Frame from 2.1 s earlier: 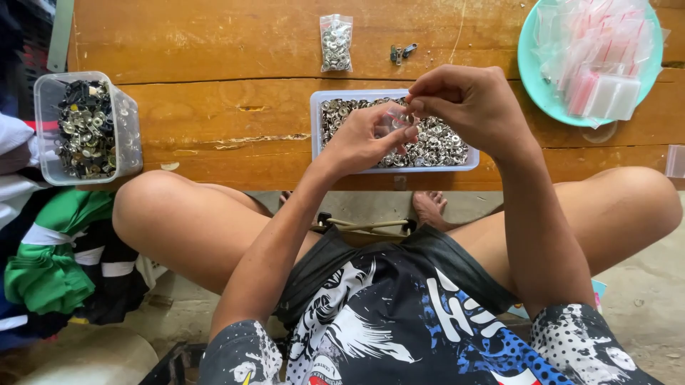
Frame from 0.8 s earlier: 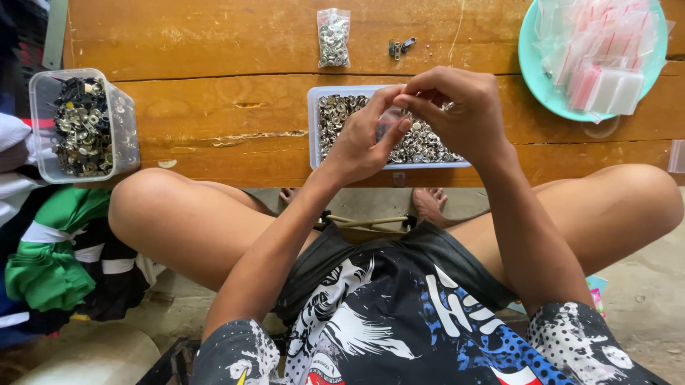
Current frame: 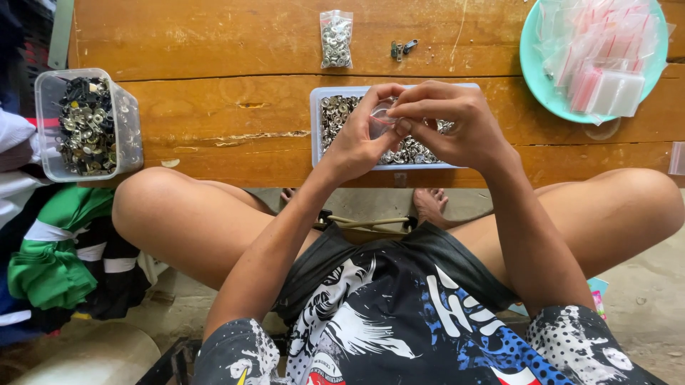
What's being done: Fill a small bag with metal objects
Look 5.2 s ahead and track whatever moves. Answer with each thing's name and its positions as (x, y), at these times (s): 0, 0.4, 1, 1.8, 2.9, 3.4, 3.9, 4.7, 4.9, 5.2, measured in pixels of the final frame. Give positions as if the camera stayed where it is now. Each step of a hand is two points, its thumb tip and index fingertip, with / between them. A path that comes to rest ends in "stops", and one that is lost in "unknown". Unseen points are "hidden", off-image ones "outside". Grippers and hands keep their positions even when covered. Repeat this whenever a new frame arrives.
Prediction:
small clear zip bag: (383, 119) (392, 126) (400, 119) (391, 114) (390, 114) (392, 114) (392, 114) (397, 120) (397, 122) (397, 126)
left hand: (409, 128)/(408, 89) (417, 144)/(420, 114) (413, 134)/(421, 130) (416, 128)/(399, 93) (407, 120)/(406, 98) (406, 120)/(404, 98) (407, 119)/(405, 98) (412, 132)/(402, 105) (410, 134)/(401, 107) (412, 138)/(402, 110)
right hand: (397, 117)/(391, 118) (407, 109)/(401, 108) (412, 107)/(406, 103) (406, 111)/(401, 120) (420, 116)/(421, 99) (421, 114)/(415, 101) (429, 116)/(421, 104) (438, 111)/(423, 96) (430, 114)/(418, 97) (414, 123)/(409, 108)

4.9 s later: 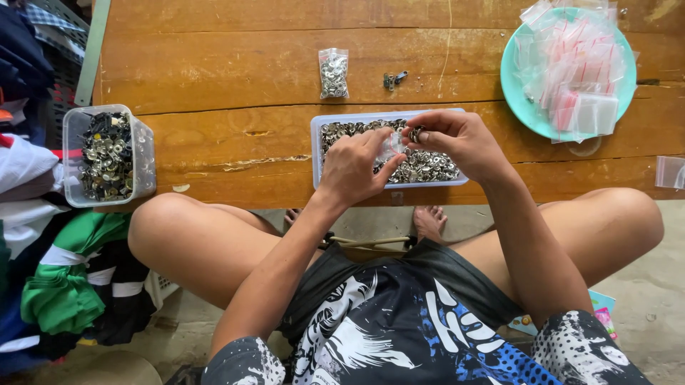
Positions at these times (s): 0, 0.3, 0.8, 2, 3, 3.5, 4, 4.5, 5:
small clear zip bag: (390, 147) (390, 151) (390, 152) (390, 152) (361, 127) (361, 131) (371, 134) (377, 140) (385, 142)
left hand: (403, 158)/(393, 133) (404, 161)/(395, 136) (403, 161)/(397, 135) (402, 160)/(397, 137) (374, 126)/(370, 120) (374, 129)/(367, 121) (391, 140)/(376, 124) (397, 148)/(382, 126) (397, 151)/(386, 130)
right hand: (421, 139)/(408, 124) (406, 147)/(400, 134) (410, 144)/(401, 131) (419, 142)/(402, 137) (427, 125)/(419, 123) (414, 143)/(408, 135) (416, 145)/(405, 128) (412, 143)/(410, 130) (411, 142)/(405, 125)

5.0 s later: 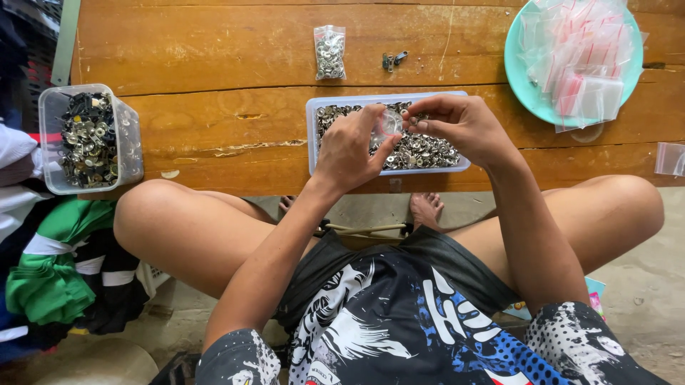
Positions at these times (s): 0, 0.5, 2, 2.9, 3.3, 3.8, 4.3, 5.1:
small clear zip bag: (385, 126) (387, 128) (389, 138) (369, 106) (365, 110) (367, 113) (375, 123) (387, 140)
left hand: (398, 136)/(387, 113) (398, 137)/(389, 118) (403, 146)/(392, 125) (386, 128)/(375, 86) (381, 123)/(373, 97) (379, 122)/(375, 104) (388, 134)/(378, 117) (396, 151)/(387, 136)
right hand: (412, 126)/(406, 108) (422, 126)/(409, 111) (418, 126)/(403, 113) (403, 147)/(398, 127) (408, 129)/(401, 119) (397, 142)/(392, 134) (412, 128)/(404, 120) (425, 130)/(405, 115)

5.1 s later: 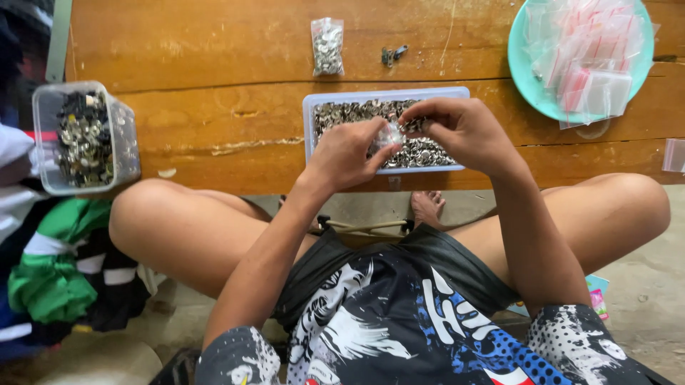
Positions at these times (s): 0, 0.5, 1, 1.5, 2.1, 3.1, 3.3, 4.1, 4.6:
small clear zip bag: (386, 137) (390, 137) (392, 134) (354, 107) (370, 107) (376, 124) (377, 125) (385, 130) (387, 129)
pinch of silver metal fasteners: hidden hidden hidden hidden hidden (414, 125) (417, 115) (405, 116) (403, 115)
left hand: (396, 148)/(387, 132) (398, 154)/(394, 138) (400, 150)/(395, 134) (370, 121)/(359, 86) (385, 128)/(374, 100) (389, 123)/(392, 115) (391, 128)/(385, 119) (397, 136)/(391, 131) (399, 134)/(390, 136)
right hand: (425, 126)/(405, 111) (411, 136)/(404, 121) (412, 128)/(409, 113) (410, 134)/(407, 115) (413, 132)/(407, 121) (425, 116)/(408, 110) (433, 117)/(410, 102) (406, 119)/(397, 104) (410, 117)/(395, 103)

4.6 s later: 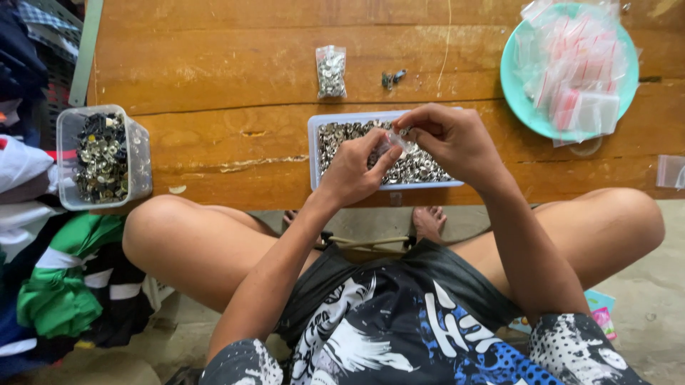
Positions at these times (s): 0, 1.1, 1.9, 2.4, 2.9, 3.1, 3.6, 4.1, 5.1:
small clear zip bag: (391, 144) (367, 127) (361, 127) (361, 133) (372, 137) (374, 136) (385, 145) (389, 146) (378, 144)
left hand: (402, 149)/(393, 151) (385, 148)/(373, 109) (377, 133)/(368, 115) (376, 131)/(370, 120) (384, 137)/(382, 126) (381, 136)/(386, 128) (398, 153)/(392, 136) (403, 157)/(398, 140) (388, 145)/(392, 138)
right hand: (412, 134)/(398, 120) (412, 147)/(402, 130) (411, 140)/(409, 129) (417, 131)/(419, 120) (421, 132)/(422, 122) (420, 137)/(420, 117) (414, 142)/(405, 126) (414, 136)/(396, 129) (406, 148)/(401, 134)

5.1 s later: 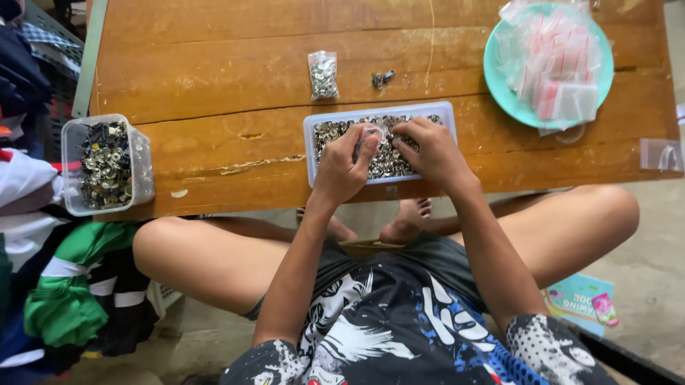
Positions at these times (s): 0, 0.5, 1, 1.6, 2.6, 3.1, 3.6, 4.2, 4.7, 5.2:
small clear zip bag: (368, 139) (368, 139) (371, 140) (373, 140) (374, 140) (373, 142) (371, 140) (362, 137) (353, 137) (356, 142)
left hand: (378, 139)/(381, 133) (374, 136)/(379, 130) (381, 139)/(382, 129) (381, 140)/(380, 140) (385, 145)/(383, 137) (382, 146)/(380, 136) (386, 151)/(378, 135) (377, 147)/(367, 130) (367, 140)/(362, 130) (373, 142)/(373, 135)
right hand: (397, 144)/(391, 131) (404, 134)/(398, 125) (403, 134)/(396, 127) (401, 136)/(396, 127) (390, 130)/(378, 125) (386, 130)/(377, 125) (383, 121)/(374, 121) (402, 148)/(400, 122) (403, 144)/(396, 136) (409, 135)/(403, 129)

